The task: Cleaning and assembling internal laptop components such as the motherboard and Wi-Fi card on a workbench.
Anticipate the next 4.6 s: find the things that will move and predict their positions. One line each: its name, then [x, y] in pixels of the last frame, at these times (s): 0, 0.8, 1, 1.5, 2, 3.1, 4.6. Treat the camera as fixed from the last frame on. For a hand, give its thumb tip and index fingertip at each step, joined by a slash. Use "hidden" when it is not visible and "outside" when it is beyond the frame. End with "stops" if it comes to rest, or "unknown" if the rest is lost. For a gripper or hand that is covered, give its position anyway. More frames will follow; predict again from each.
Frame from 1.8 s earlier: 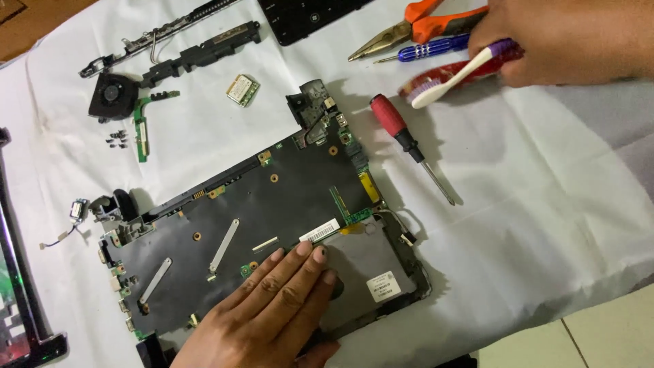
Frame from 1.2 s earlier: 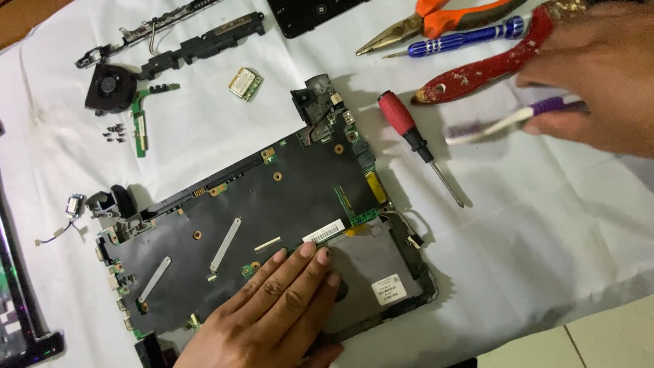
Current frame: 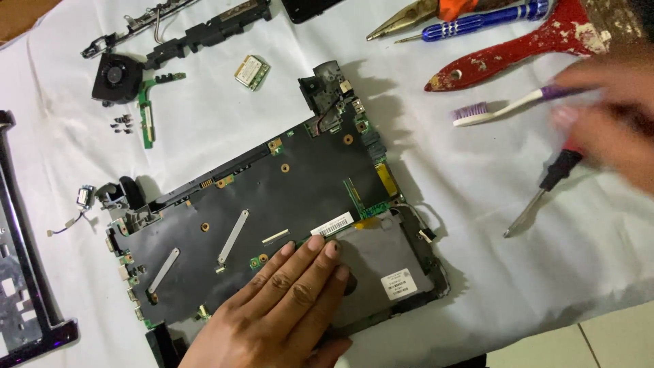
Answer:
red and black screwdriver: [559, 169] [564, 141] stops
left hand: [353, 336]/[349, 270] [343, 331]/[339, 270] [342, 333]/[337, 270] [339, 335]/[335, 266] [341, 333]/[336, 264] stops
right hand: [532, 140]/[517, 111] [411, 215]/[412, 203] [410, 216]/[414, 203] [417, 223]/[409, 205] [430, 207]/[415, 192] [429, 219]/[414, 224] [432, 214]/[410, 223]

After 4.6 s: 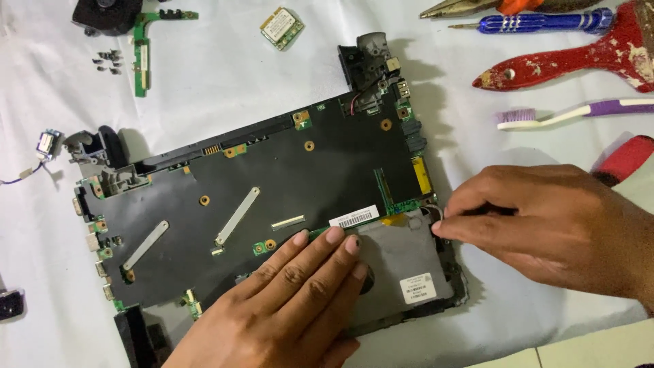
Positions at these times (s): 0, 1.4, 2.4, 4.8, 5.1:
left hand: [360, 336]/[367, 266] [264, 312]/[245, 193] [208, 271]/[193, 226] [227, 282]/[197, 205] [225, 282]/[197, 206]
right hand: [466, 222]/[443, 229] [341, 215]/[298, 150] [311, 286]/[271, 255] unknown

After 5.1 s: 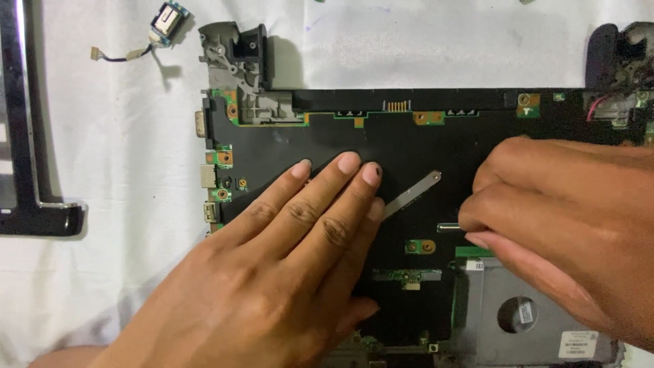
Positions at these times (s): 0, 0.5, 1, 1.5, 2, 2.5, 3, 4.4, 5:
Wi-Fi card: outside outside outside outside outside outside outside outside [556, 14]
left hand: [382, 298]/[383, 198] [382, 303]/[383, 200] [383, 308]/[383, 207] [381, 308]/[383, 208] [380, 312]/[386, 211] [381, 320]/[384, 216] outside/[468, 288] outside/[418, 314] outside/[410, 308]

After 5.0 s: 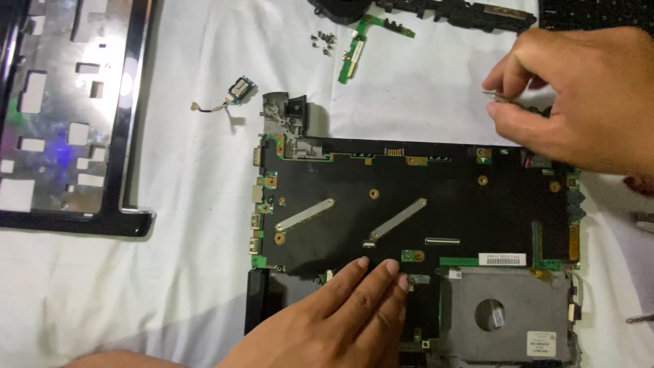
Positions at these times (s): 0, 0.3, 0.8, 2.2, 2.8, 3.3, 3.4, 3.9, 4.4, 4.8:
Wi-Fi card: [496, 95] [494, 131] hidden [478, 93] [480, 98] [497, 88] stops
left hand: [394, 339]/[407, 292] [398, 337]/[408, 293] [416, 315]/[439, 256] [408, 311]/[436, 272] [415, 317]/[439, 279] [426, 347]/[441, 273] [429, 348]/[442, 271] [432, 347]/[444, 272] [433, 345]/[447, 266] [430, 356]/[447, 268]
right hand: [497, 103]/[520, 98] [473, 166]/[516, 153] [464, 206]/[440, 190] [485, 88]/[481, 68] [481, 95]/[477, 72] [508, 82]/[496, 61] [527, 69]/[514, 48] [585, 38]/[569, 18] unknown

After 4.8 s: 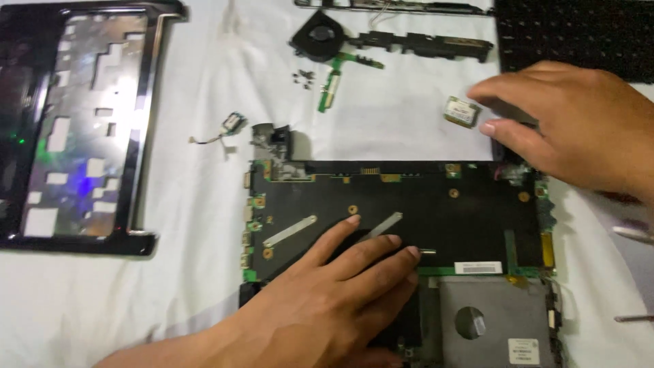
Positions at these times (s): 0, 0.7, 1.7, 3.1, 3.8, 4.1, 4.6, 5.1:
black speaker bar: [421, 44] [421, 44] [428, 70] hidden [418, 107] stops
left hand: [404, 360]/[420, 277] [398, 356]/[417, 280] [391, 351]/[413, 284] [293, 185]/[269, 170] [293, 221]/[290, 178] [296, 223]/[283, 178] [297, 231]/[281, 173] [298, 232]/[282, 175]
right hand: [488, 125]/[473, 92] [432, 5]/outside [432, 78]/[444, 66] unknown

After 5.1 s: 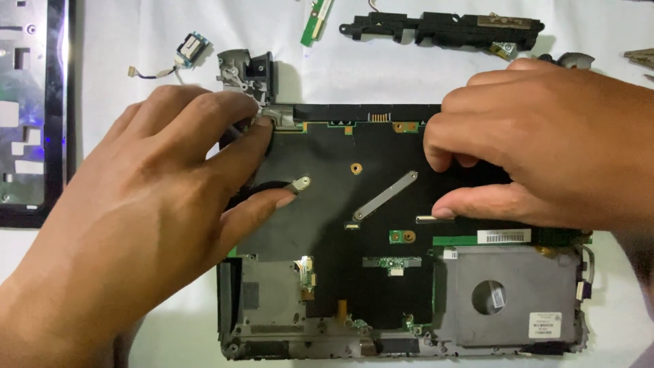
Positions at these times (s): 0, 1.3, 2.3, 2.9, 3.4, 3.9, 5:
Wi-Fi card: [503, 49] [503, 49] [503, 49] [503, 49] [503, 49] [503, 49] [455, 155]
black speaker bar: [441, 30] [441, 30] [441, 30] [441, 30] [441, 30] outside outside
left hand: [285, 204]/[261, 130] [284, 203]/[262, 135] [270, 207]/[253, 134] [269, 210]/[256, 136] [273, 207]/[258, 135] [274, 205]/[256, 134] [275, 197]/[250, 128]
right hand: [439, 216]/[458, 172] [439, 212]/[461, 173] [429, 217]/[439, 240] [429, 228]/[424, 243] [529, 42]/outside outside [492, 147]/[463, 164]

